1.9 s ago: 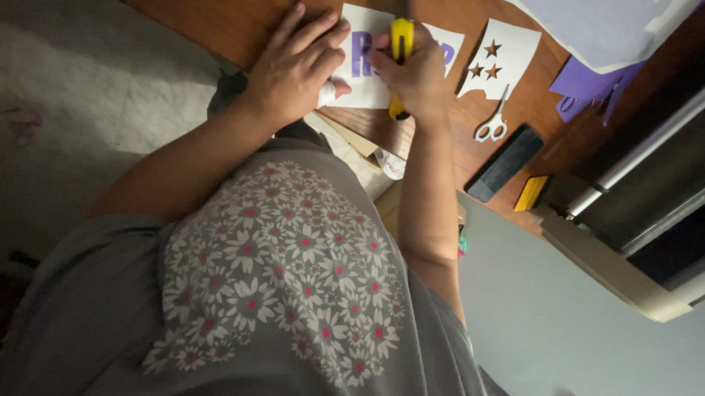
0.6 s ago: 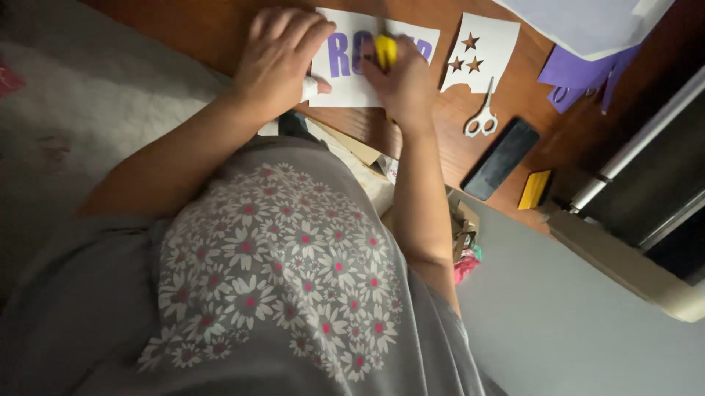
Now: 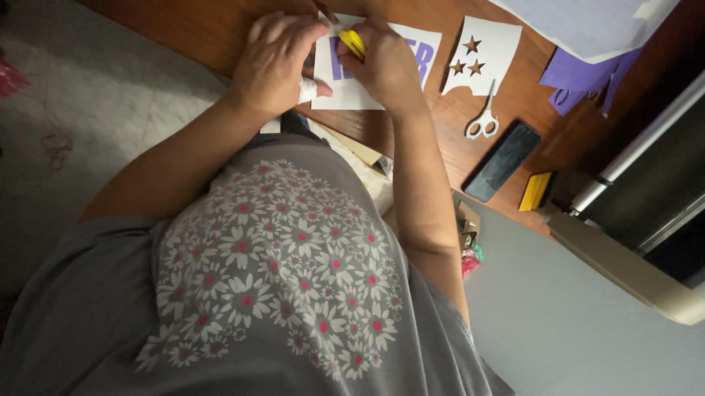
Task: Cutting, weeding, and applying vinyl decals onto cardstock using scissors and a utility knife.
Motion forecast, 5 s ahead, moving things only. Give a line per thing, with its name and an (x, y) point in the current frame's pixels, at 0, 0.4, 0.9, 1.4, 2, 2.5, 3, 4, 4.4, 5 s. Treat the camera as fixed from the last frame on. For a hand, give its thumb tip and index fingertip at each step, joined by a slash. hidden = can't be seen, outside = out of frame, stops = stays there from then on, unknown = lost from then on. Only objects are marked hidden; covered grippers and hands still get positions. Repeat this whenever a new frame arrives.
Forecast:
yellow utility knife: (355, 45) (350, 49) (403, 49) (452, 89) (450, 122) (407, 80) (469, 113) (421, 122) (429, 124) (430, 115)
white sheet with purple ROGER lettering: (374, 63) (379, 68) (378, 75) (379, 75) (403, 69) (410, 69) (434, 63) (434, 63) (453, 25) outside
left hand: (325, 100)/(323, 30) (334, 98)/(315, 46) (328, 99)/(334, 44) (329, 95)/(331, 42) (351, 116)/(363, 61) (343, 115)/(348, 54) (273, 42)/(269, 25) (304, 75)/(300, 58) (315, 24)/(311, 16) (326, 63)/(333, 29)
right hand: (345, 51)/(351, 47) (342, 57)/(351, 55) (381, 50)/(384, 48) (419, 88)/(429, 89) (428, 121)/(438, 109) (385, 82)/(393, 85) (454, 113)/(470, 98) (407, 116)/(420, 107) (418, 124)/(437, 116) (412, 114)/(442, 99)

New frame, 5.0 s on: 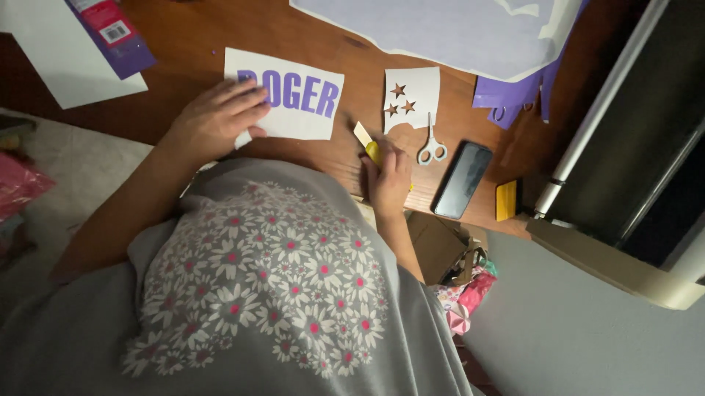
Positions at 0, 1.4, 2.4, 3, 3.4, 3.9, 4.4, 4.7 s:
yellow utility knife: (376, 155) (418, 132) (393, 73) (398, 28) (462, 48) (537, 78) (612, 168) (534, 150)
white sheet with purple ROGER lettering: (282, 95) (294, 93) (276, 89) (275, 92) (298, 92) stops
white paper with three star cutouts: (411, 97) (399, 101) (501, 132) stops
purple vinyl square: (503, 92) (503, 92) (503, 92) (503, 92) (503, 92) (504, 69) (551, 118) (455, 119)
large white sheet with pale purple design: (452, 29) (452, 29) outside outside (510, 13) (511, 26) (511, 26) hidden
left hand: (269, 133)/(269, 106) (264, 127)/(258, 93) (278, 129)/(274, 91) (284, 134)/(277, 97) (283, 132)/(281, 98) (279, 132)/(279, 98) (277, 128)/(277, 100) (275, 127)/(279, 98)
right hand: (361, 157)/(382, 140) (398, 120)/(419, 113) (376, 75)/(393, 39) (376, 23)/outside (447, 28)/(463, 40) (498, 79)/(542, 81) (585, 157)/(592, 154) (503, 141)/(512, 135)

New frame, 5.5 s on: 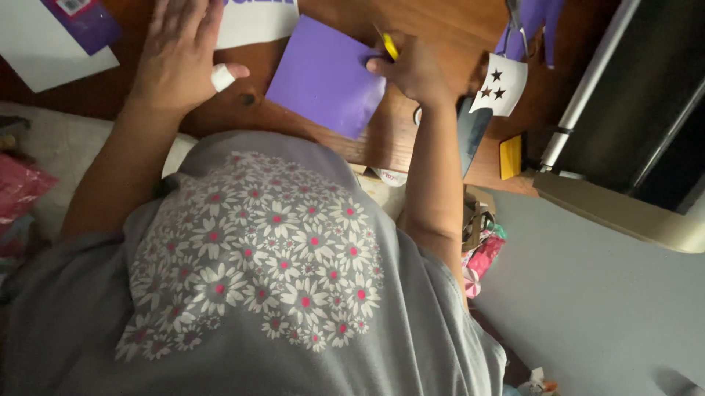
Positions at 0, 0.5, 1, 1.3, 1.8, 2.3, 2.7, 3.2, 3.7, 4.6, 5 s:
yellow utility knife: (392, 49) (419, 122) (425, 143) (411, 141) (396, 119) (390, 116) (390, 116) (394, 120) (396, 123) (405, 136) (403, 125)
white sheet with purple ROGER lettering: (245, 15) (226, 21) stops
purple vinyl square: (327, 76) (345, 72) (344, 71) (344, 68) (329, 75) stops
left hand: (246, 73)/outside (300, 119)/(315, 89) (306, 133)/(314, 97) (338, 133)/(346, 94) (335, 146)/(347, 110) (340, 139)/(349, 109) (343, 136)/(350, 109) (343, 139)/(350, 108) (343, 139)/(353, 107) (354, 113)/(360, 110) (364, 101)/(379, 87)
right hand: (370, 66)/(384, 62) (408, 117)/(423, 112) (420, 150)/(424, 142) (409, 152)/(414, 129) (399, 129)/(385, 105) (401, 126)/(381, 104) (403, 126)/(382, 103) (406, 132)/(388, 110) (415, 140)/(395, 116) (394, 130)/(387, 112) (402, 123)/(397, 102)

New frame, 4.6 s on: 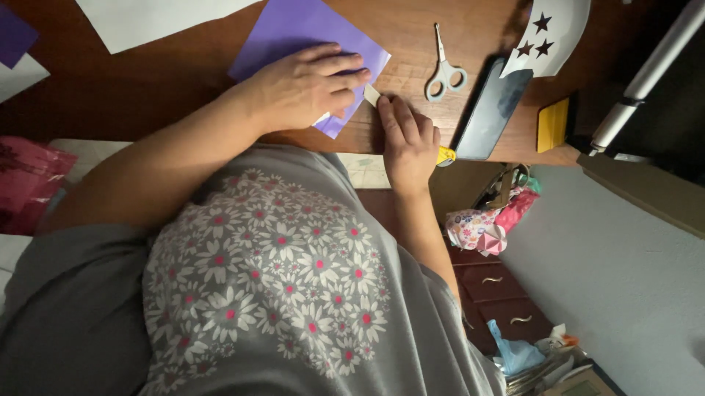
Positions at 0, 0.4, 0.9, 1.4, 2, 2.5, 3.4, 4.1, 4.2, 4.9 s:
yellow utility knife: (408, 128) (404, 115) (387, 135) (372, 119) (366, 116) (403, 76) (380, 55) (372, 54) (374, 54) (396, 50)
purple vinyl scrap: hidden hidden hidden hidden hidden hidden (348, 25) (350, 12) (352, 11) (366, 47)
left hand: (343, 104)/(352, 96) (355, 86)/(372, 70) (364, 52)/(378, 32) (357, 12)/(350, 21) (319, 21)/(313, 35) (336, 19)/(333, 16) (311, 79)/(325, 43) (306, 75)/(322, 43) (306, 75)/(321, 44) (303, 77)/(307, 45)
right hand: (394, 119)/(384, 99) (403, 111)/(395, 87) (378, 134)/(364, 92) (359, 113)/(359, 72) (350, 113)/(351, 69) (379, 59)/(372, 39) (356, 36)/(362, 32) (352, 27)/(345, 44) (353, 27)/(350, 38) (383, 60)/(369, 36)

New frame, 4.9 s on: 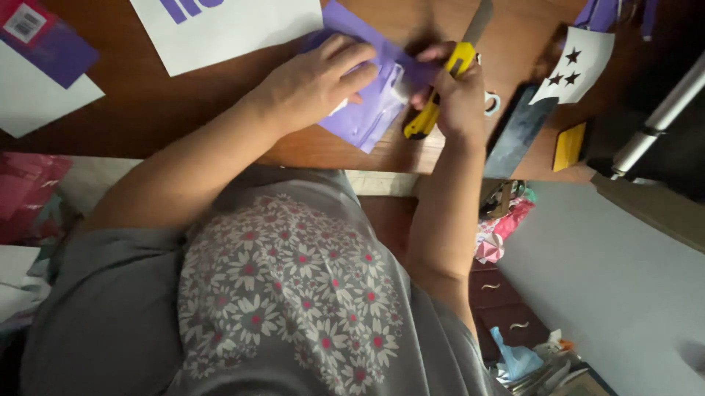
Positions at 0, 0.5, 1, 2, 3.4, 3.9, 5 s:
yellow utility knife: (449, 75) (443, 73) (433, 65) (418, 56) (413, 51) (460, 68) (584, 79)
purple vinyl scrap: (420, 70) (408, 63) (411, 66) (394, 66) (393, 56) (419, 72) (537, 71)
left hand: (359, 98)/(372, 69) (365, 105)/(389, 68) (363, 107)/(382, 66) (363, 107)/(374, 65) (366, 98)/(383, 64) (370, 109)/(392, 45) unknown
right hand: (435, 83)/(425, 60) (406, 76)/(427, 60) (403, 82)/(409, 63) (394, 87)/(413, 81) (401, 74)/(413, 71) (426, 74)/(432, 57) (566, 57)/(577, 59)

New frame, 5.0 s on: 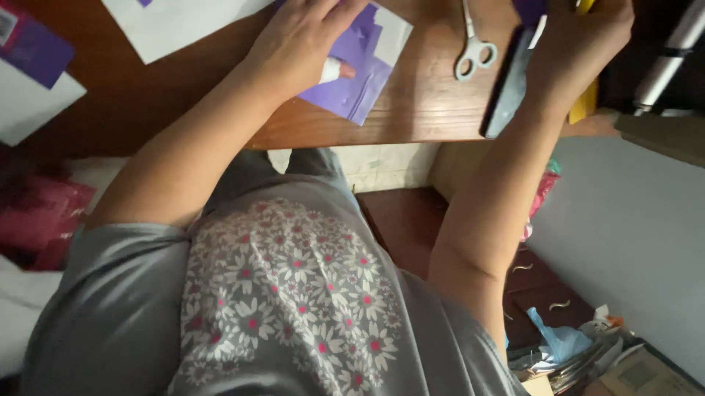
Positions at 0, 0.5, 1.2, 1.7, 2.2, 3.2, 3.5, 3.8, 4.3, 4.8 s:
yellow utility knife: (584, 7) outside hidden hidden (450, 83) (379, 93) (376, 89) (376, 84) stops
purple vinyl square: hidden (353, 51) (362, 52) (368, 53) (353, 45) (363, 38) stops
purple vinyl scrap: (530, 10) outside hidden hidden hidden hidden hidden hidden hidden hidden
right hand: outside outside outside outside (447, 87)/(453, 71) (378, 104)/(388, 74) (376, 98)/(385, 69) stops

